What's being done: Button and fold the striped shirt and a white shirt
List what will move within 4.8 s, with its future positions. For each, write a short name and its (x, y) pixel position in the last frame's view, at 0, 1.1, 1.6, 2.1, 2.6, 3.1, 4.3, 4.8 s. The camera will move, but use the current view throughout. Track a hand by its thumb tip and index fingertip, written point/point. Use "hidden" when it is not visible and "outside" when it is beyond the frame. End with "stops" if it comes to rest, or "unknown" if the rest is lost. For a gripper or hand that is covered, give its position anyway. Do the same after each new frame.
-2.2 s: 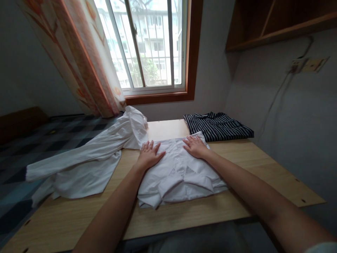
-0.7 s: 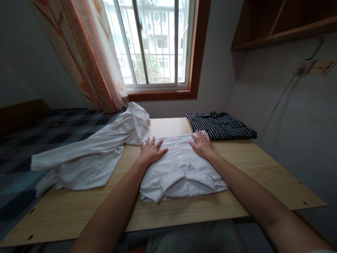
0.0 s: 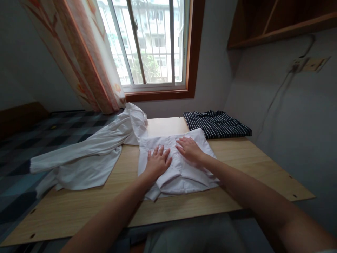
folded white button-up shirt: (177, 162) (177, 162) (177, 162) (177, 162) (179, 164) (184, 168) (167, 180) (163, 194)
left hand: (171, 159)/(169, 150) (174, 171)/(173, 160) unknown
right hand: (177, 147)/(176, 141) (174, 161)/(172, 154) (188, 159)/(188, 150) (201, 157)/(201, 148) (196, 151)/(191, 148) (197, 160)/(191, 154) (182, 225)/(172, 216) (189, 164)/(183, 164)

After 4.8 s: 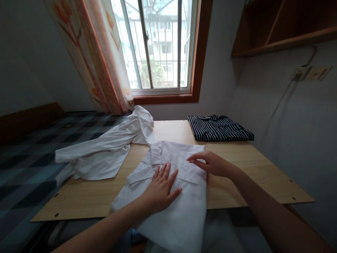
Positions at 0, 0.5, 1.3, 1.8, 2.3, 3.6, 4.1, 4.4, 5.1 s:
folded white button-up shirt: (167, 187) (177, 185) (187, 182) (190, 179) stops
left hand: (181, 190)/(178, 170) (179, 192)/(187, 174) (188, 156)/(189, 159) (195, 145)/(193, 148) (191, 142)/(192, 146) (198, 154)/(197, 146) (197, 154)/(199, 143) (199, 155)/(201, 148) (199, 155)/(199, 147)
right hand: (192, 161)/(186, 162) (194, 176)/(189, 165) (199, 157)/(194, 155) (202, 155)/(197, 153) (201, 156)/(195, 150) (202, 154)/(206, 146) (200, 154)/(196, 148) (201, 153)/(201, 147) (202, 154)/(201, 147)

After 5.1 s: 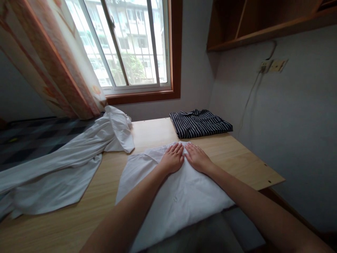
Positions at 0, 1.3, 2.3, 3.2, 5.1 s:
folded white button-up shirt: (175, 186) (175, 186) (175, 186) (169, 185) (208, 99)
left hand: (183, 156)/(183, 147) (147, 168)/(149, 158) (153, 194)/(151, 176) (122, 185)/(118, 198) (179, 95)/(180, 90)
right hand: (186, 154)/(185, 146) (184, 153)/(183, 146) (189, 189)/(189, 173) (204, 163)/(210, 167) (226, 92)/(223, 94)

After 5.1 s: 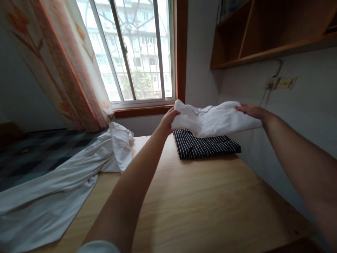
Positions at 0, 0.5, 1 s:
folded white button-up shirt: (213, 120) (205, 139) (205, 142)
left hand: (182, 116)/(183, 110) (183, 145)/(178, 143) (183, 149)/(178, 140)
right hand: (232, 111)/(229, 112) (229, 140)/(230, 140) (233, 142)/(234, 137)

